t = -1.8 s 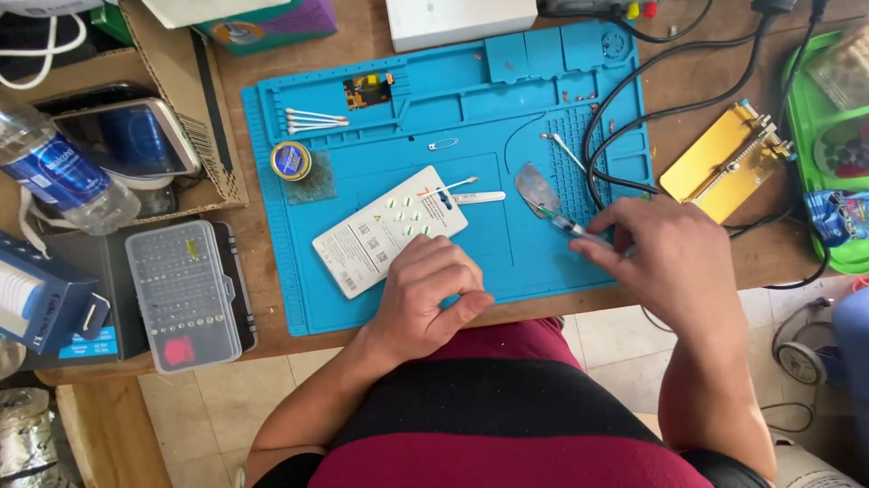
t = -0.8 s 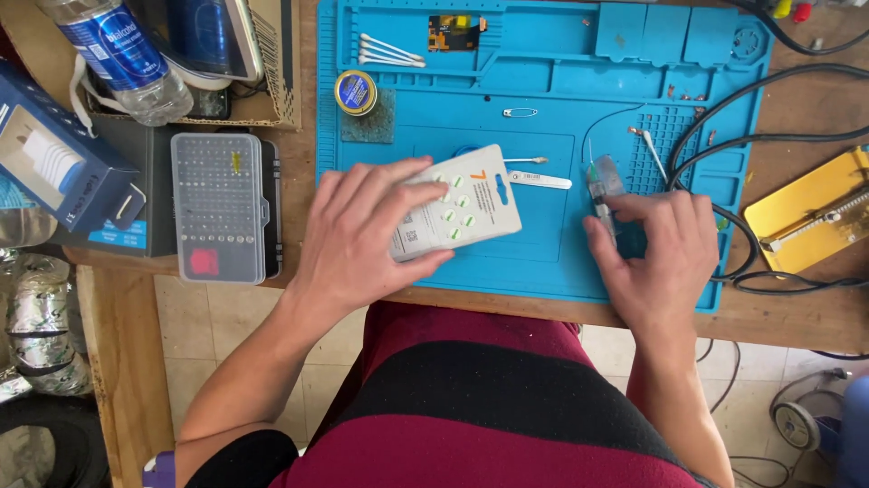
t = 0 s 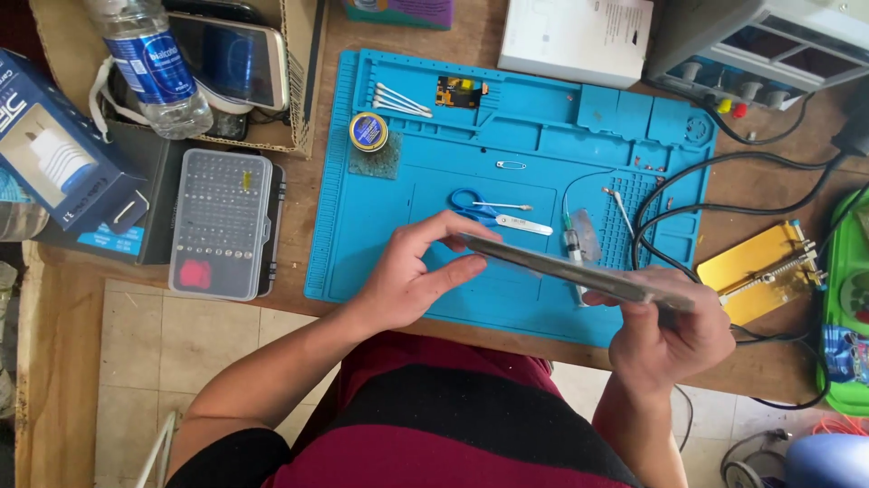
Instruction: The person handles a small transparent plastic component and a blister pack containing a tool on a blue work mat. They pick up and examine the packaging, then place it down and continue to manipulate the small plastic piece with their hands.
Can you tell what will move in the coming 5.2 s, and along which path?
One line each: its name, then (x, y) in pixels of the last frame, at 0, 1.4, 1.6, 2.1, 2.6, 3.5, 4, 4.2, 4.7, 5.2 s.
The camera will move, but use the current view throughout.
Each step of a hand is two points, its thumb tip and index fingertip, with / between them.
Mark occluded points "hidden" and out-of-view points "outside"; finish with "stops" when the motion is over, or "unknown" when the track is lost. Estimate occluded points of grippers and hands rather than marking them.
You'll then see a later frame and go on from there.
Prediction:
knife set blister pack: (577, 274) (586, 171) (585, 172) (573, 173) (590, 185) (598, 247) (593, 229) (585, 232) (575, 239) (581, 241)
left hand: (482, 260)/(496, 240) (514, 264)/(506, 255) (504, 265)/(496, 258) (505, 263)/(504, 266) (493, 263)/(492, 276) (479, 284)/(482, 283) (487, 273)/(471, 246) (487, 245)/(471, 257) (475, 241)/(467, 262) (485, 255)/(464, 269)
right hand: (638, 299)/(633, 288) (562, 263)/(639, 206) (559, 262)/(637, 201) (556, 260)/(523, 275) (558, 263)/(544, 291) (609, 335)/(488, 303) (546, 265)/(501, 279) (532, 272)/(492, 282) (639, 249)/(627, 215) (650, 251)/(642, 219)

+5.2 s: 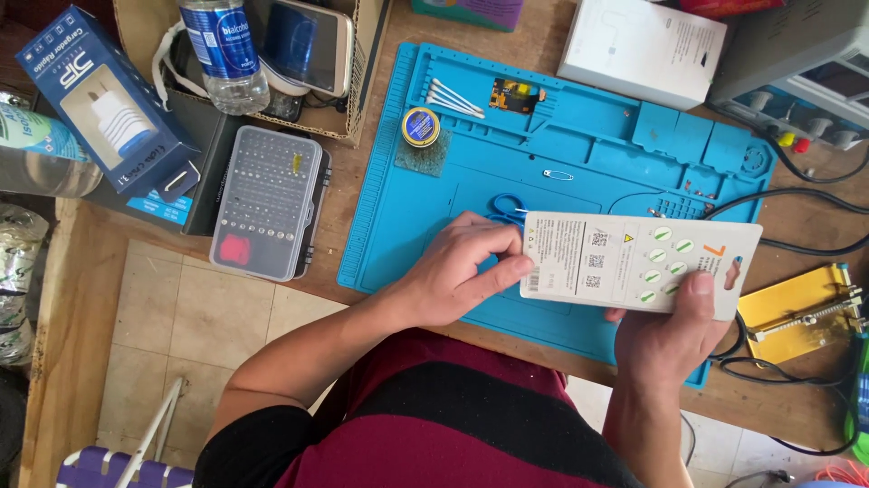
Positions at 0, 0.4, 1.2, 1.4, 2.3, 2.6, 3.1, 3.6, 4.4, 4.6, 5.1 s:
knife set blister pack: (635, 263) (658, 256) (621, 229) (585, 231) (577, 250) (590, 254) (583, 247) (555, 245) outside outside outside
left hand: (528, 264)/(502, 275) (536, 257)/(517, 275) (536, 242)/(540, 263) (509, 217)/(510, 244) (474, 211)/(485, 247) (489, 220)/(494, 253) (491, 215)/(494, 251) (431, 198)/(479, 239) (483, 266)/(496, 287) (487, 270)/(500, 289) (495, 279)/(507, 295)
right hand: (697, 280)/(689, 246) (713, 285)/(711, 242) (647, 274)/(677, 232) (589, 288)/(605, 258) (622, 301)/(644, 275) (633, 304)/(657, 280) (631, 299)/(641, 267) (614, 312)/(581, 301) outside outside outside

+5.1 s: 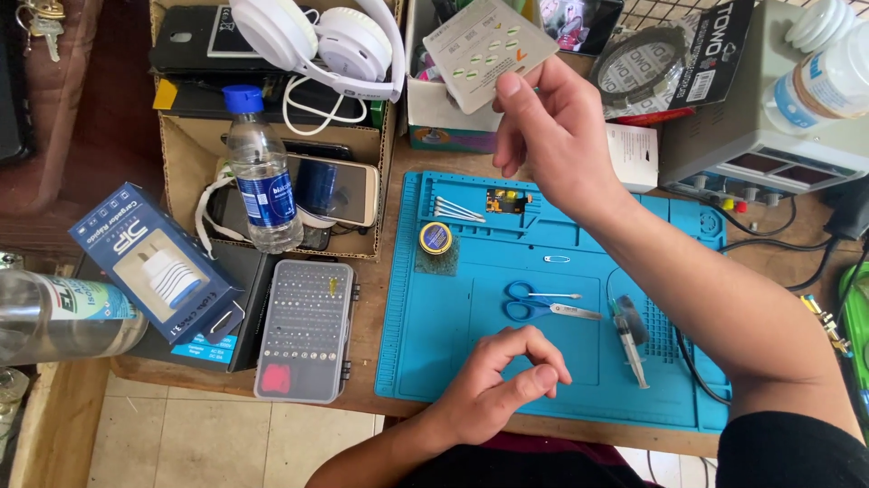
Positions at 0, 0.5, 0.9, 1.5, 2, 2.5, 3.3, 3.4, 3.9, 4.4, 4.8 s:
knife set blister pack: (489, 49) (463, 66) hidden hidden hidden hidden hidden hidden hidden hidden hidden
syringe with green needle hub: (630, 350) (630, 350) (630, 350) (630, 350) (654, 341) (694, 367) (638, 374) stops
thin black wire: (610, 275) (610, 275) (610, 275) (610, 275) (610, 275) (610, 275) (625, 282) (627, 282) (625, 258) (635, 270) (627, 276)
left hand: (553, 367)/(563, 379) (574, 379)/(579, 384) (598, 395)/(594, 395) (609, 386)/(597, 374) (617, 352)/(613, 330) (634, 338)/(648, 318) (637, 311)/(644, 287) (626, 296)/(644, 272) (615, 292)/(625, 277) (622, 265)/(649, 256) (601, 268)/(644, 247)
right hand: (505, 81)/(508, 109) (511, 92)/(492, 84) (620, 254)/(609, 234) (624, 369)/(649, 360) (657, 361)/(672, 360) (692, 392)/(718, 405) (668, 414)/(666, 405) (669, 414)/(666, 401) (661, 399)/(657, 392) (666, 392)/(662, 390) (674, 390)/(675, 393)

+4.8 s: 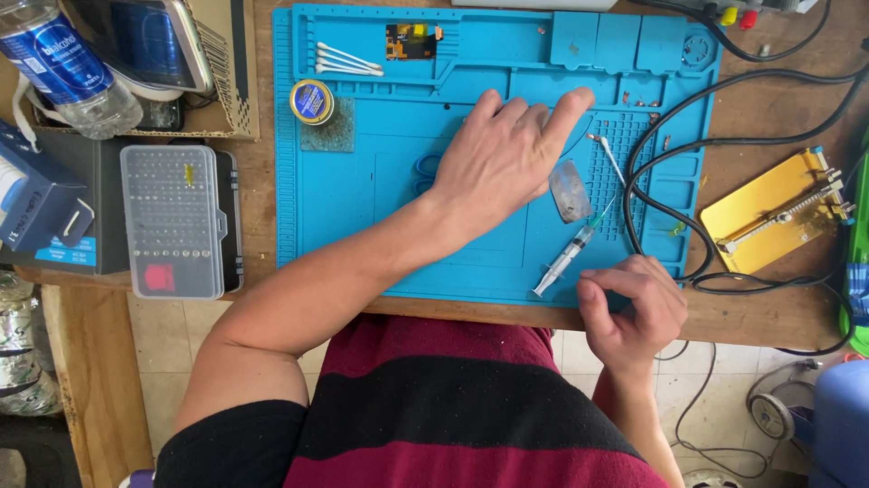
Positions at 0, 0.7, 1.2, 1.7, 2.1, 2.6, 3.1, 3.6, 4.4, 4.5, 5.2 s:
thin black wire: (578, 140) (545, 206) (538, 174) (521, 170) (527, 175) (532, 172) hidden hidden (448, 269) (450, 271) (452, 257)
left hand: (532, 131)/(581, 96) (531, 136)/(593, 95) (491, 190)/(535, 139) (409, 225)/(431, 210) (420, 253)/(436, 253) (422, 250)/(438, 250) (429, 249)/(439, 223) (449, 271)/(446, 259) (434, 228)/(441, 229) (433, 226)/(446, 232) (453, 276)/(446, 271)
right hand: (586, 280)/(592, 281) (588, 276)/(593, 277) (548, 291)/(578, 253) (554, 197)/(580, 188) (570, 198)/(582, 199) (580, 215)/(593, 171) (536, 230)/(530, 228) (449, 275)/(460, 278) (451, 317)/(458, 315) (463, 299)/(471, 293) (453, 252)/(447, 246)

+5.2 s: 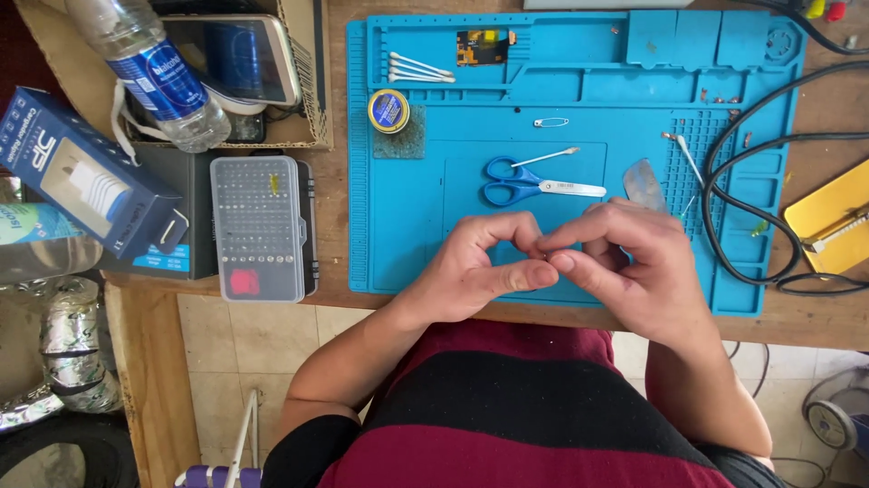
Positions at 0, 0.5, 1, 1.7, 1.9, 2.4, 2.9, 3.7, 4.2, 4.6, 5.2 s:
thin black wire: (546, 256) (554, 288) (591, 267) (562, 245) (549, 240) hidden hidden (548, 245) (532, 290) (546, 280) (558, 257)
left hand: (552, 275)/(538, 271) (551, 305)/(535, 296) (540, 283)/(529, 281) (507, 251)/(499, 258) (490, 240)/(483, 249) (501, 250)/(500, 257) (553, 269)/(545, 188) (511, 228)/(506, 232) (542, 258)/(523, 253) (553, 268)/(532, 254) (569, 264)/(546, 251)
right hand: (551, 251)/(545, 245) (548, 294)/(558, 287) (650, 257)/(661, 250) (632, 236)/(648, 236) (609, 238)/(622, 238) (700, 188)/(712, 191) (596, 214)/(596, 216) (599, 255)/(605, 265) (564, 292)/(581, 299) (556, 264)/(565, 271) (564, 250)/(560, 247)

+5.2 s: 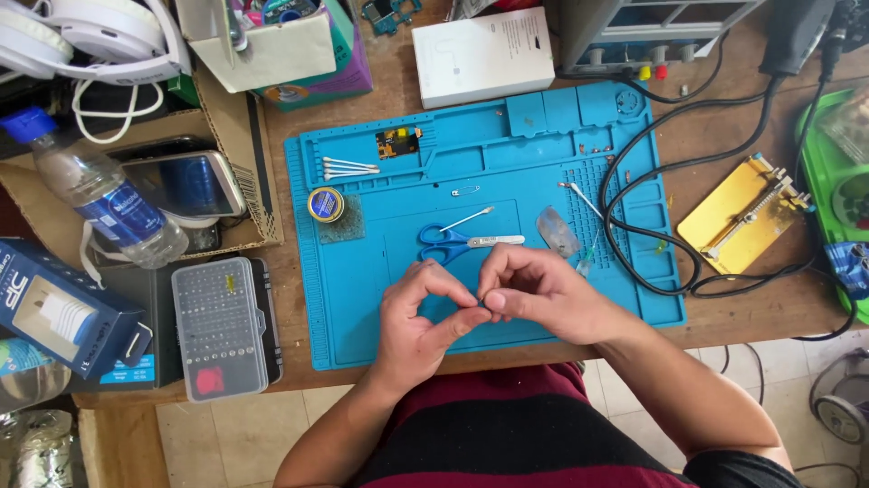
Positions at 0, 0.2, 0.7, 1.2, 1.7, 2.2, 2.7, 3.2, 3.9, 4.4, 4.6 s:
thin black wire: (485, 306) (483, 301) (479, 314) (474, 328) (470, 342) (475, 310) (498, 242) (482, 274) (470, 283) (453, 259) (469, 281)
left hand: (488, 312)/(469, 304) (488, 310)/(469, 304) (478, 311)/(469, 308) (481, 311)/(477, 311) (471, 313)/(464, 314) (465, 313)/(459, 315) (428, 282)/(432, 290) (479, 295)/(474, 287) (438, 277)/(440, 276) (425, 264)/(428, 263) (451, 276)/(446, 276)
right hand: (486, 300)/(484, 298) (484, 298)/(486, 295) (492, 320)/(490, 281) (487, 333)/(500, 293) (481, 319)/(458, 363) (485, 309)/(472, 318) (506, 256)/(507, 270) (487, 285)/(497, 292) (495, 293)/(509, 292) (599, 191)/(550, 162) (485, 281)/(484, 275)

